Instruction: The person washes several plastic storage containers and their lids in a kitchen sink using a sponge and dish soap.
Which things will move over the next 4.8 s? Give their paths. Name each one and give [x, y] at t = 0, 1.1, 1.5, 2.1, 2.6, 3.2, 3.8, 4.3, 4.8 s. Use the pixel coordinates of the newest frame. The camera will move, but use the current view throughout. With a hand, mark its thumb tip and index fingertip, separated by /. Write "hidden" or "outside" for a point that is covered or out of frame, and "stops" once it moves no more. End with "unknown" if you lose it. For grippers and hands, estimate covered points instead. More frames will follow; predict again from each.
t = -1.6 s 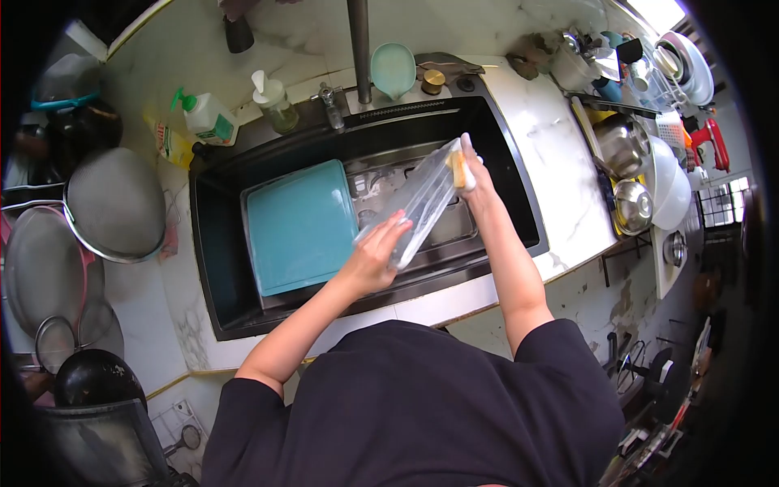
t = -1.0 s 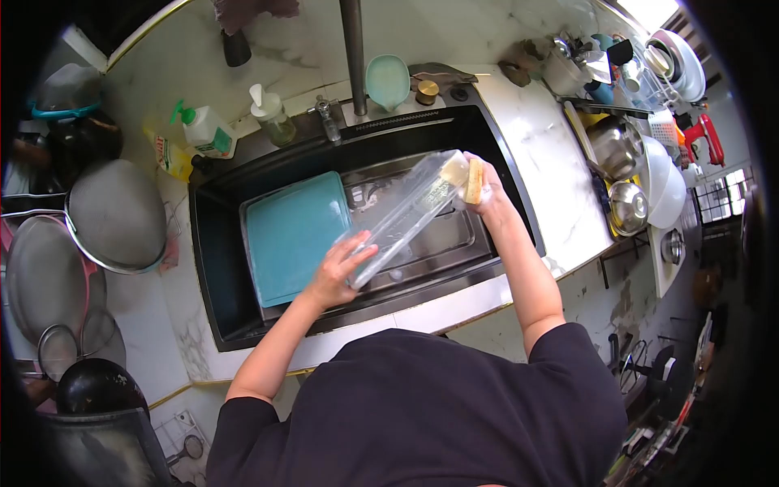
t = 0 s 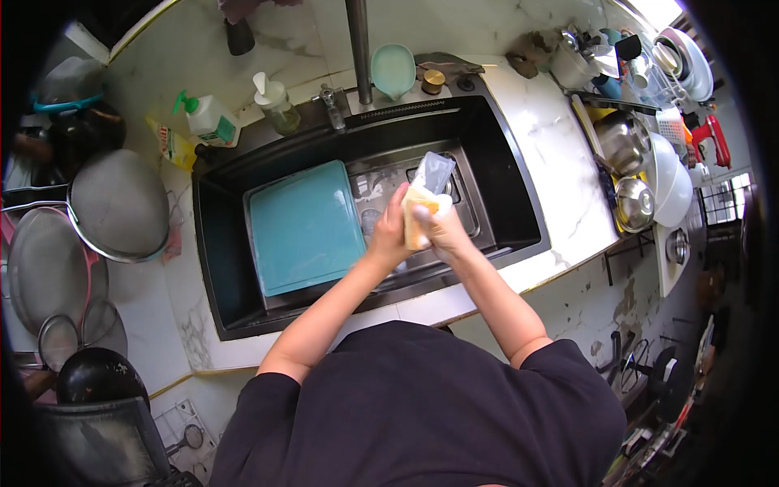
clear rectangular plastic container: [428, 185] [408, 168] [406, 178] [365, 199] [386, 208] [375, 211] [364, 217] [361, 218] [341, 228]
orange and yellow sponge: [420, 214] [393, 209] [406, 202] [430, 153] [335, 210] [337, 223] [362, 195] [395, 173] [408, 177]
left hand: [426, 230]/[409, 187] [403, 222]/[378, 172] [361, 224]/[356, 194] [311, 237]/[283, 195] [320, 228]/[295, 203] [323, 216]/[303, 200] [327, 199]/[333, 221] [312, 212]/[318, 229] [249, 218]/[263, 245]
right hand: [412, 213]/[404, 199] [382, 194]/[384, 181] [406, 173]/[390, 180] [443, 138]/[432, 138] [351, 230]/[331, 211] [342, 236]/[328, 219] [364, 219]/[360, 195] [393, 183]/[388, 169] [416, 170]/[416, 171]

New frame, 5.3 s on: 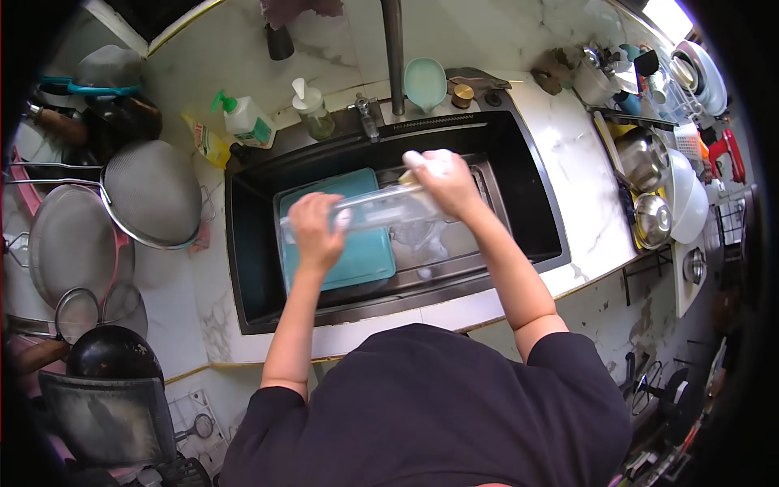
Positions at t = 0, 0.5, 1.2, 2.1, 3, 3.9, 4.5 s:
clear rectangular plastic container: [371, 211] [388, 225] [371, 208] [392, 215] [404, 232] [396, 215] [390, 213]
orange and yellow sponge: [410, 177] [421, 179] [414, 177] [470, 149] [459, 182] [435, 118] [429, 75]
left hand: [340, 206]/[330, 202] [316, 208]/[329, 228] [352, 235]/[313, 200] [302, 242]/[279, 256] [345, 215]/[361, 215] [337, 213]/[357, 209] [334, 217]/[354, 211]
right hand: [409, 162]/[417, 177] [429, 161]/[417, 172] [420, 158]/[419, 179] [492, 129]/[468, 144] [455, 180]/[463, 180] [432, 127]/[440, 108] [365, 108]/[372, 104]

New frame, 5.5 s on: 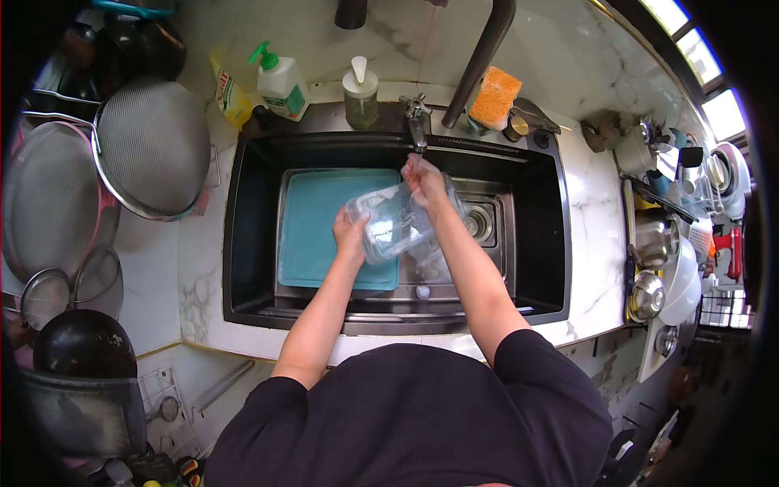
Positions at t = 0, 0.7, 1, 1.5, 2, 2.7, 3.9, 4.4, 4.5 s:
clear rectangular plastic container: [397, 219] [395, 219] [407, 212] [443, 207] [451, 203] [429, 204] [465, 202] [467, 213] [462, 214]
left hand: [369, 213]/[354, 200] [360, 211]/[341, 204] [371, 191]/[353, 182] [404, 156]/[409, 153] [400, 155]/[405, 158] [398, 172]/[388, 157] [407, 187]/[408, 167] [416, 174]/[409, 174] [410, 177]/[403, 182]
right hand: [417, 154]/[411, 152] [394, 158]/[399, 164] [402, 159]/[394, 163] [420, 160]/[410, 155] [408, 165]/[399, 158] [468, 202]/[480, 198] [535, 204]/[508, 221] [528, 218]/[524, 230] [521, 220]/[520, 229]

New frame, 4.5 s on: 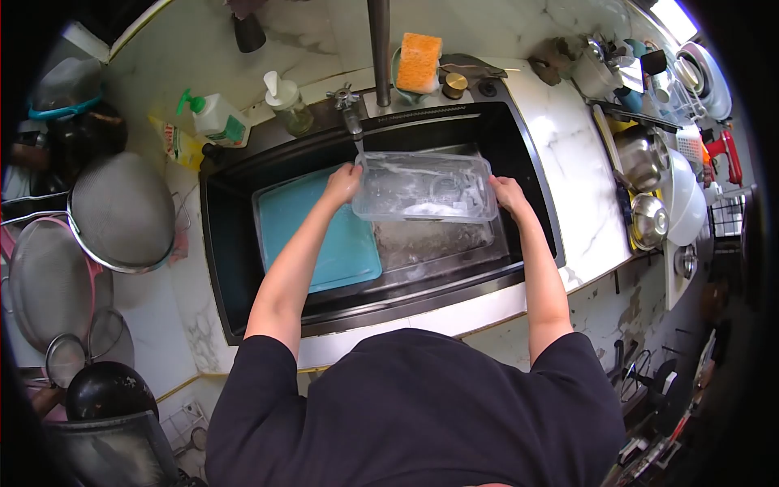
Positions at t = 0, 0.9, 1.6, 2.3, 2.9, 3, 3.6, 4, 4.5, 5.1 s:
clear rectangular plastic container: [425, 186] [369, 197] [426, 174] [381, 191] [416, 184] [405, 184] [391, 184] [379, 185] stops
left hand: [360, 166]/[357, 173] [302, 177]/[300, 183] [362, 155]/[362, 151] [318, 197]/[319, 198] [360, 169]/[351, 157] [350, 166]/[339, 157] [331, 195]/[319, 174] [322, 176]/[312, 167] [328, 206]/[320, 199] [319, 172]/[308, 174]
right hand: [489, 176]/[492, 185] [430, 186]/[427, 192] [490, 177]/[489, 167] [447, 165]/[448, 162] [474, 201]/[481, 176] [461, 203]/[467, 180] [457, 181]/[459, 155] [435, 206]/[443, 170] [451, 185]/[448, 153] [425, 212]/[450, 164]

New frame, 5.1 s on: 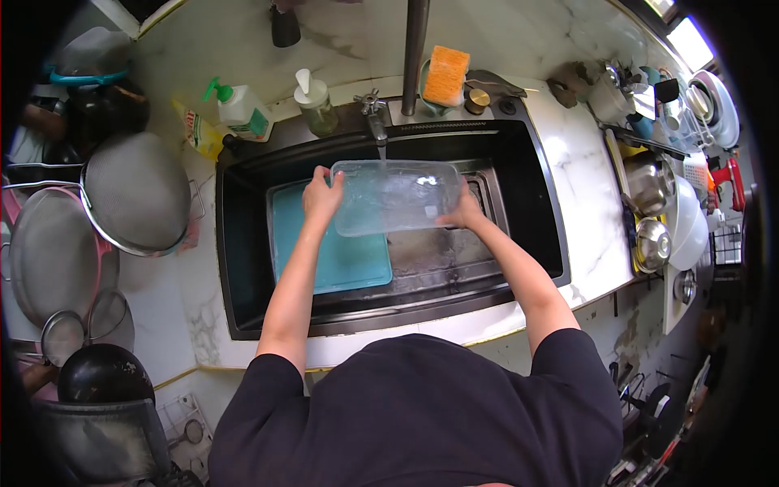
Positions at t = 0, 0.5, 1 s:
clear rectangular plastic container: [396, 196] [381, 206] [430, 198]
left hand: [341, 174]/[329, 175] [320, 210]/[315, 202] [369, 179]/[374, 189]
right hand: [439, 223]/[466, 177] [444, 199]/[447, 169] [489, 192]/[495, 171]

